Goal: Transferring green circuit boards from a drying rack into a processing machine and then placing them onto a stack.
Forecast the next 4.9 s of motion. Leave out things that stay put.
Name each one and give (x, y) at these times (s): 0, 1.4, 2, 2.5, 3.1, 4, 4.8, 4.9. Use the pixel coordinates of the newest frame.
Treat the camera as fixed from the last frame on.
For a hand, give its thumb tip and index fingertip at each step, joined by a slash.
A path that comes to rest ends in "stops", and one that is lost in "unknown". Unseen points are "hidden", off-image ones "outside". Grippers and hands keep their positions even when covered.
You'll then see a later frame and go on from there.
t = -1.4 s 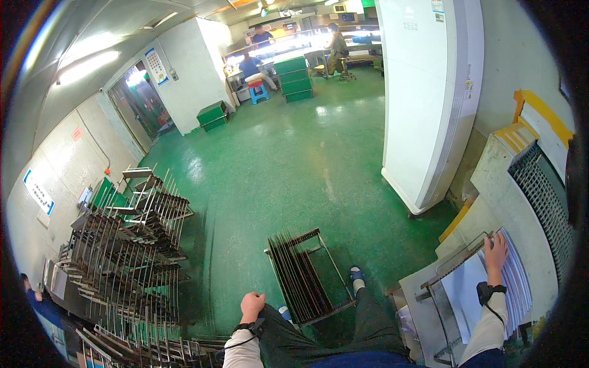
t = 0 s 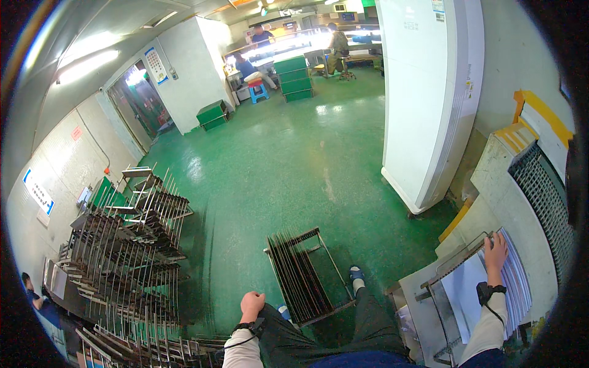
left hand: (262, 296)/(259, 297) (262, 296)/(259, 297) (262, 296)/(259, 298) (268, 295)/(264, 297) (283, 288)/(280, 292) (281, 293)/(278, 297) (275, 285)/(272, 290) (271, 283)/(268, 289)
right hand: (488, 241)/(496, 235) (488, 241)/(496, 235) (489, 241)/(497, 235) (491, 240)/(499, 233) (504, 243)/(507, 235) (518, 251)/(519, 245) (513, 252)/(515, 245) (510, 250)/(513, 245)

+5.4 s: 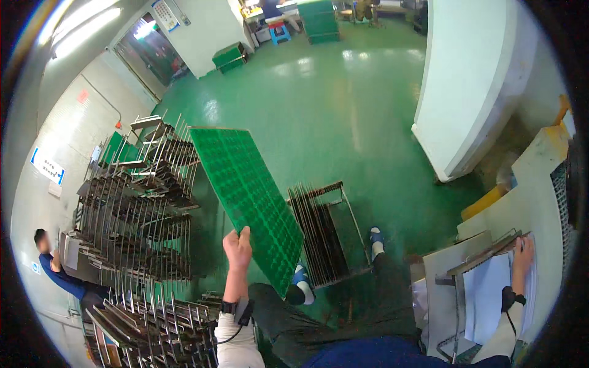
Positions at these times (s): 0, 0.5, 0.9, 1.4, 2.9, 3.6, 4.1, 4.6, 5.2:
green circuit board: (250, 204) (326, 201) (398, 222) (498, 208) hidden hidden hidden hidden hidden
left hand: (245, 228)/(246, 238) (248, 264)/(254, 253) (291, 282)/(301, 264) (320, 231)/(329, 235) (264, 257)/(257, 254) (269, 259)/(264, 260) (267, 265)/(262, 266) (279, 269)/(273, 269) (278, 274)/(273, 276)
right hand: (520, 243)/(527, 239) (483, 179)/(467, 167) (490, 197)/(476, 193) (528, 240)/(522, 231) unknown

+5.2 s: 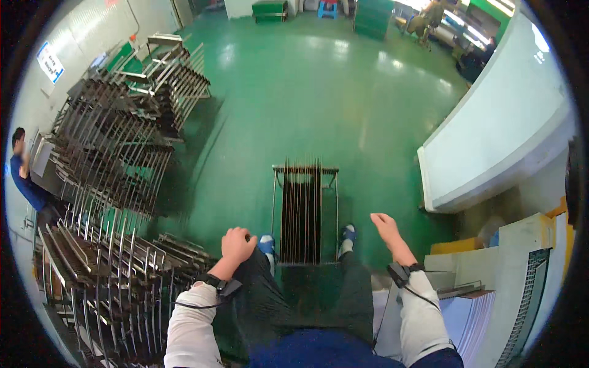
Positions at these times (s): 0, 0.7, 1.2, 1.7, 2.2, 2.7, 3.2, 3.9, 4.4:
green circuit board: (320, 212) (320, 212) (319, 208) (323, 206) (323, 209) (333, 202) (382, 207) (534, 278) (520, 326)
left hand: (254, 239)/(247, 239) (256, 239)/(251, 237) (255, 237)/(250, 236) (257, 237)/(252, 236) (259, 237)/(252, 237) (260, 234)/(252, 237) (266, 227)/(257, 229) (261, 217)/(252, 218) (265, 220)/(257, 220)
right hand: (373, 216)/(372, 216) (322, 217)/(326, 224) (319, 222)/(325, 228) (323, 220)/(326, 223) (322, 222)/(325, 223) (335, 215)/(338, 217) (403, 216)/(403, 212) (521, 325)/(524, 316) (505, 339)/(506, 336)

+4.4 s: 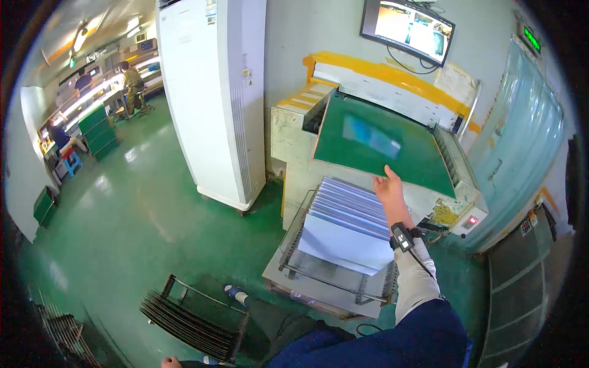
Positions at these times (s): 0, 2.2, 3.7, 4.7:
left hand: (173, 356)/(173, 361) outside outside outside
right hand: (387, 166)/(385, 164) (274, 235)/(281, 233) (275, 251)/(279, 247) (276, 252)/(280, 248)

